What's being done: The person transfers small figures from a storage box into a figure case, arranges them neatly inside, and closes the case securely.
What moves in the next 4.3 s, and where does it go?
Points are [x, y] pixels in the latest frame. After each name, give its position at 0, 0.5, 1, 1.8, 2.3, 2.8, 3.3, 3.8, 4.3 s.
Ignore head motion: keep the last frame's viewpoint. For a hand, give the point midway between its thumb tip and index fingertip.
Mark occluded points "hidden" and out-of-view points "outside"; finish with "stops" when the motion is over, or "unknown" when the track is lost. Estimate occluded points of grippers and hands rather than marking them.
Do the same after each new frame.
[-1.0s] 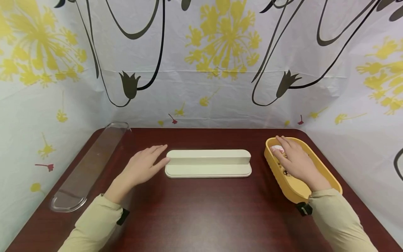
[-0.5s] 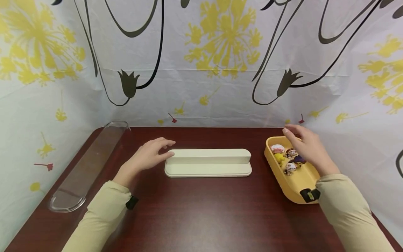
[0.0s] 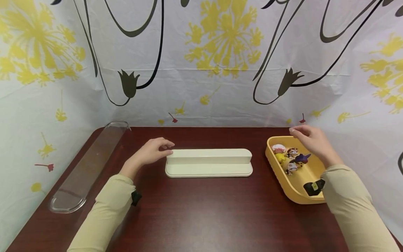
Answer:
small white and blue figure: [291, 168] [291, 168] [291, 168] [291, 168] [291, 168] [289, 168] [290, 168] [293, 163] [297, 157]
right hand: [295, 130] [294, 147] [295, 155] [295, 162] [295, 166] [293, 167] [292, 166] [295, 160] [298, 154]

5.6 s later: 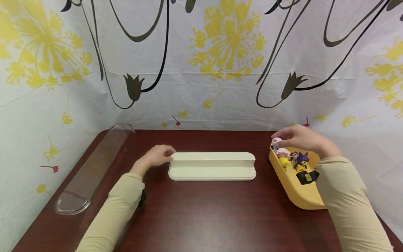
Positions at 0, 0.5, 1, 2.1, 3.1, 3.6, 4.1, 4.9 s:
small white and blue figure: [276, 144] [260, 145] [245, 147] [217, 159] [198, 167] [191, 169] [186, 169] [182, 169]
right hand: [276, 142] [261, 143] [247, 145] [218, 158] [200, 167] [192, 169] [187, 168] [182, 169]

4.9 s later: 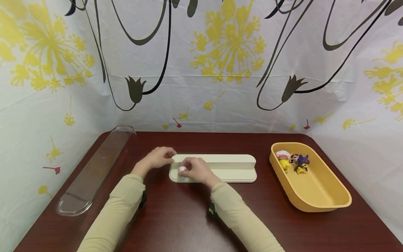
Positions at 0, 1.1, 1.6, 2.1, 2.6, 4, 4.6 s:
right hand: [183, 171] [184, 168] [185, 168] [191, 163] [211, 149] [287, 131] [300, 140]

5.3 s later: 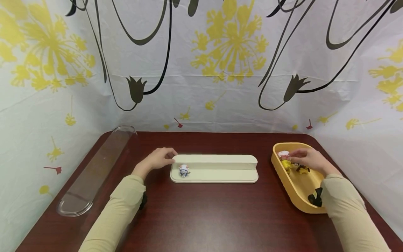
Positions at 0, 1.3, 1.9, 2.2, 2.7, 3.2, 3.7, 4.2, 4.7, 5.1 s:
small yellow figure: [287, 165] [287, 165] [286, 165] [287, 165] [291, 162] [294, 156] [292, 149] [281, 146] [266, 147] [252, 149]
right hand: [293, 157] [288, 164] [288, 164] [290, 164] [295, 159] [298, 151] [295, 147] [285, 143] [270, 143] [256, 146]

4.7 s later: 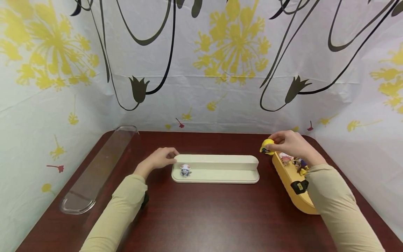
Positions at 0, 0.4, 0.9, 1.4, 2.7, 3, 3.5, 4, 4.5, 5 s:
small yellow figure: [268, 147] [254, 149] [241, 154] [227, 160] [205, 170] [203, 170] stops
right hand: [271, 144] [258, 147] [243, 151] [229, 158] [206, 168] [204, 169] stops

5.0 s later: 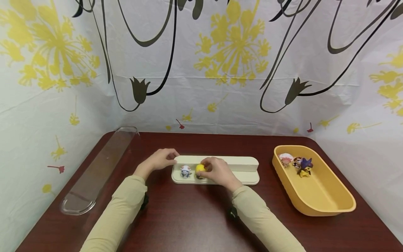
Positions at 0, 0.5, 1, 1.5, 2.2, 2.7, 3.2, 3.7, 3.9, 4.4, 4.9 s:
right hand: [203, 169] [207, 165] [220, 154] [246, 140] [296, 127] [308, 134] [312, 142] [314, 150] [314, 153] [312, 155] [309, 157]

